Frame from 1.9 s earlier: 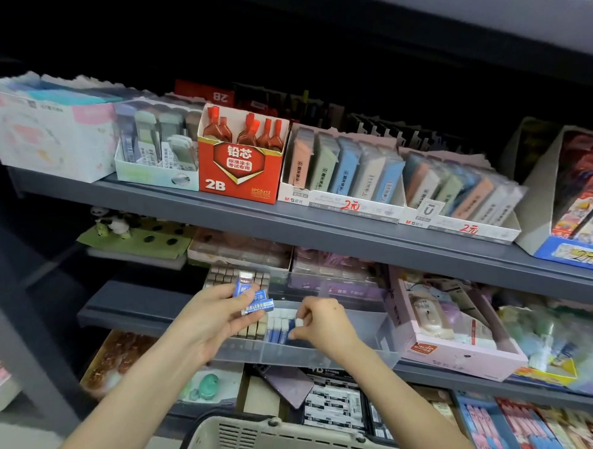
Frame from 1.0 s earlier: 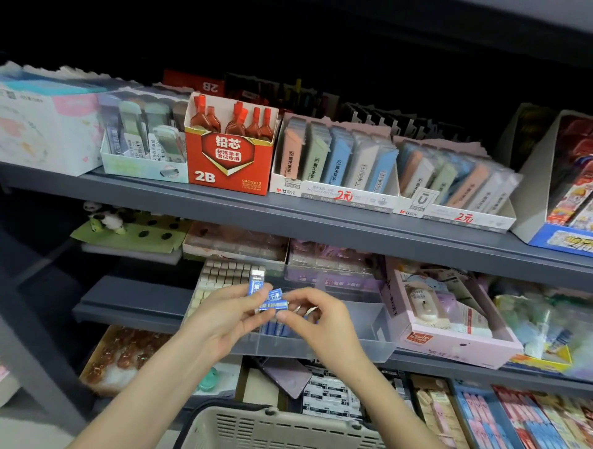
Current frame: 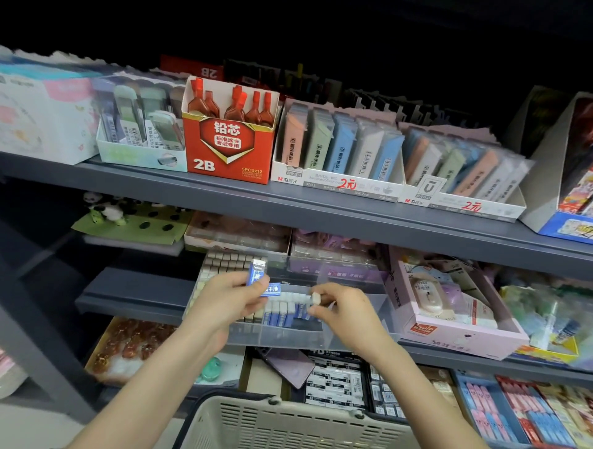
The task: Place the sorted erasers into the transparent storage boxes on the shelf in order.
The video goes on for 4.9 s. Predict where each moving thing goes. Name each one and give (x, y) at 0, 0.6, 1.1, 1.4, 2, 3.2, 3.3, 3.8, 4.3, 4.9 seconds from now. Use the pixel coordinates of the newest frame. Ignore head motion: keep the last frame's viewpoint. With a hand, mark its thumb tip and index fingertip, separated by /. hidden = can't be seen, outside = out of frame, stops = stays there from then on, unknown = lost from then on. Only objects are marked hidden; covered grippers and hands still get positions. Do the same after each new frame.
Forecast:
blue-sleeved white eraser: (312, 304) (299, 312) hidden hidden hidden hidden hidden hidden hidden hidden
blue-sleeved white eraser: (271, 290) (275, 290) (286, 294) (295, 302) (328, 301) (308, 315) (308, 315) hidden hidden hidden
blue-sleeved white eraser: (257, 272) (261, 273) (269, 278) (275, 279) (272, 275) (286, 295) (291, 297) (321, 309) (308, 316) hidden
left hand: (268, 278)/(271, 278) (271, 277)/(275, 283) (282, 288)/(289, 290) (290, 288)/(298, 291) (276, 276)/(274, 283) (287, 302)/(283, 294) (293, 305)/(289, 297) (316, 313)/(319, 305) (303, 310)/(310, 305) (303, 311)/(311, 297)
right hand: (308, 307)/(308, 293) (291, 315)/(299, 296) (293, 300)/(296, 284) (297, 308)/(297, 296) (322, 301)/(324, 287) (305, 305)/(308, 299) (307, 300)/(306, 286) (325, 309)/(320, 294) (305, 315)/(307, 298) (307, 335)/(319, 319)

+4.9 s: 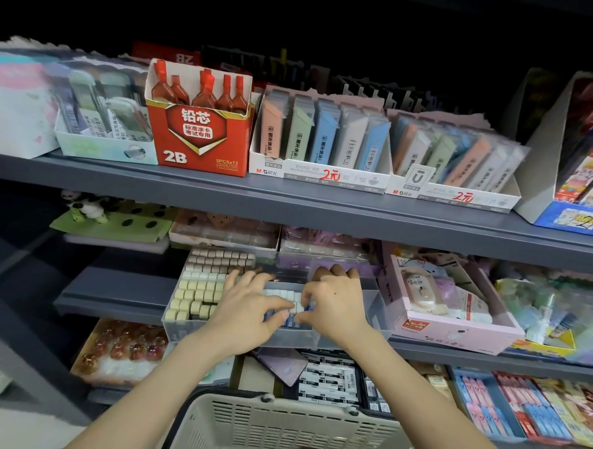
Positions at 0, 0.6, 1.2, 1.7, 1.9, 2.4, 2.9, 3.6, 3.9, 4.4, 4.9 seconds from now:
bunch of blue-sleeved erasers: hidden hidden outside outside outside outside outside (271, 408) (282, 355) (240, 286) (263, 296)
blue-sleeved white eraser: hidden hidden hidden hidden hidden hidden hidden (290, 407) (313, 344) (307, 314) hidden
blue-sleeved white eraser: hidden hidden hidden hidden hidden hidden hidden hidden hidden (251, 286) (272, 302)
left hand: (287, 310)/(299, 295) (232, 366)/(245, 348) outside outside outside outside outside/(228, 440) (278, 388)/(296, 385) (292, 335)/(308, 336) (248, 268)/(252, 267) (270, 282)/(276, 279)
right hand: (295, 334)/(307, 316) (310, 382)/(317, 388) outside outside outside outside outside (305, 402)/(297, 383) (324, 346)/(321, 337) (302, 306)/(302, 292) (303, 311)/(309, 296)

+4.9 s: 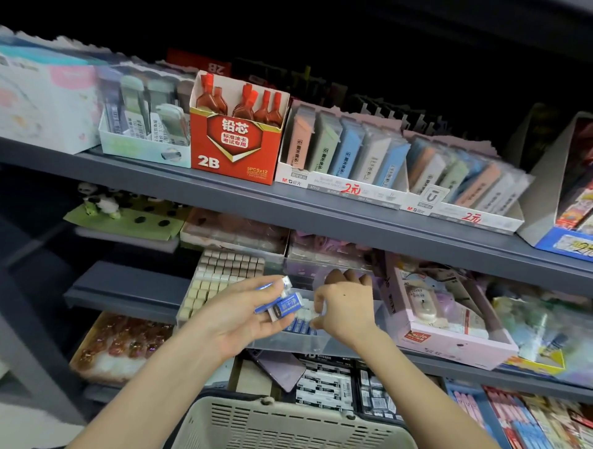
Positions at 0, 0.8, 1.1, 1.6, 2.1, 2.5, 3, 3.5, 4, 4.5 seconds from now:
bunch of blue-sleeved erasers: (280, 300) (285, 291) (292, 296) (295, 307) (286, 320) (285, 318) (284, 319) (284, 320) (284, 321) (288, 315)
blue-sleeved white eraser: (287, 305) (336, 286) (340, 307) (334, 306) (339, 310) (324, 310) (320, 318) (319, 322) hidden hidden
left hand: (286, 287)/(292, 284) (296, 286)/(299, 282) (302, 287)/(308, 282) (316, 294)/(315, 302) (309, 316)/(321, 321) (303, 311)/(315, 315) (301, 311)/(315, 315) (302, 314)/(316, 316) (302, 313)/(318, 314) (309, 300)/(312, 306)
right hand: (310, 317)/(317, 303) (322, 291)/(337, 288) (336, 308)/(331, 294) (331, 305)/(336, 296) (336, 304)/(342, 297) (317, 298)/(318, 294) (318, 300)/(314, 294) (318, 313)/(316, 312) (320, 307)/(323, 301) (317, 306)/(329, 300)

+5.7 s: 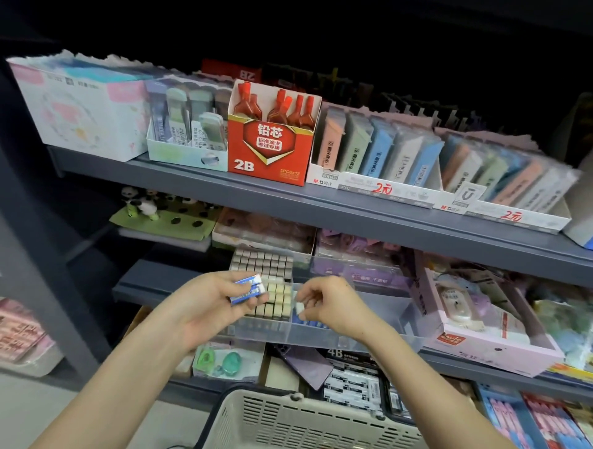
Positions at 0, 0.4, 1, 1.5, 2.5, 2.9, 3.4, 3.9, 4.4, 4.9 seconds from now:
bunch of blue-sleeved erasers: (248, 289) (261, 287) (279, 289) (272, 276) (300, 296) (331, 308) hidden hidden hidden hidden
blue-sleeved white eraser: (247, 294) (264, 295) (292, 296) (310, 317) hidden hidden hidden hidden hidden hidden
left hand: (254, 291)/(264, 281) (270, 285)/(274, 283) (289, 289)/(291, 285) (282, 281)/(280, 269) (303, 305)/(305, 289) (292, 299)/(303, 278) (297, 322)/(309, 308) (302, 323)/(308, 303) (232, 442)/(231, 414) outside/(193, 434)
right hand: (301, 315)/(295, 300) (290, 316)/(292, 313) (301, 293)/(301, 293) (305, 321)/(309, 311) (313, 293)/(308, 287) (328, 313)/(331, 304) (305, 318)/(306, 308) (314, 308)/(312, 307) outside outside

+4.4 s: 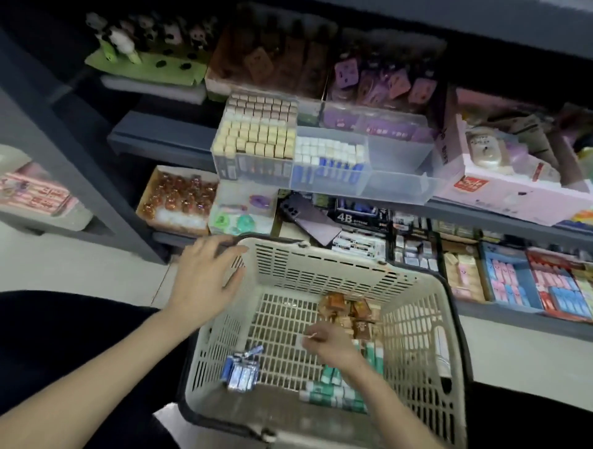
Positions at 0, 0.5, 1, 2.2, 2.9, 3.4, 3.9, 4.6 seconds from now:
bunch of blue-sleeved erasers: (242, 372) (239, 367) (236, 369) (313, 207) (295, 136) (280, 106) (286, 102) (294, 113)
blue-sleeved white eraser: hidden hidden hidden hidden (361, 153) (333, 158) hidden hidden
left hand: (242, 267)/(241, 251) (221, 298)/(212, 269) (220, 302)/(213, 270) (320, 202)/(321, 181) (309, 138)/(312, 135) (294, 101)/(293, 104) (299, 103)/(299, 100) (315, 118)/(309, 122)
right hand: (302, 340)/(302, 335) (230, 383)/(239, 368) (231, 384)/(237, 365) (317, 195)/(317, 212) (362, 153)/(361, 136) (331, 153)/(327, 141) (331, 162)/(321, 158) (303, 145)/(307, 115)

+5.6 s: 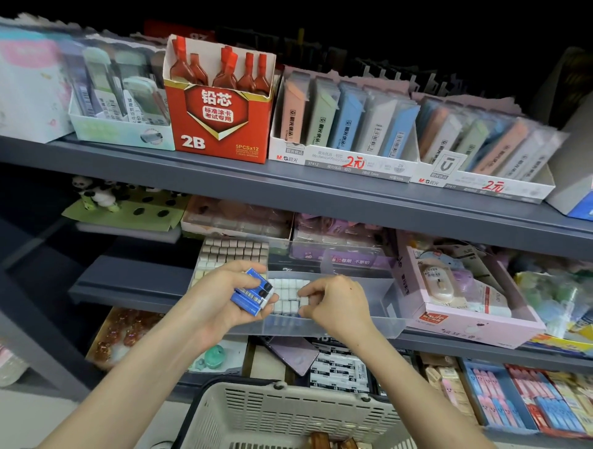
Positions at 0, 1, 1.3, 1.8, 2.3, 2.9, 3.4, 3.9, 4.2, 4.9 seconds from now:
bunch of blue-sleeved erasers: (252, 293) (258, 296) (270, 302) (273, 291) (286, 305) (266, 288) (271, 293) (281, 298) (284, 300) (275, 299)
blue-sleeved white eraser: hidden hidden (279, 293) (328, 282) (317, 289) (317, 307) hidden hidden hidden hidden
blue-sleeved white eraser: hidden hidden hidden hidden hidden (270, 282) (285, 291) (302, 289) (319, 276) (319, 306)
left hand: (258, 285)/(271, 273) (264, 299)/(278, 277) (285, 309)/(281, 283) (293, 281)/(290, 279) (312, 294)/(319, 292) (279, 297)/(288, 274) (295, 305)/(289, 281) (304, 284)/(291, 286) (310, 277)/(301, 284) (288, 264)/(292, 279)
right hand: (298, 305)/(295, 291) (303, 292)/(302, 295) (296, 279)/(293, 271) (328, 276)/(328, 272) (318, 297)/(318, 284) (314, 309)/(315, 296) (304, 308)/(307, 304) (297, 301)/(305, 288) (321, 282)/(323, 269) (310, 308)/(313, 297)

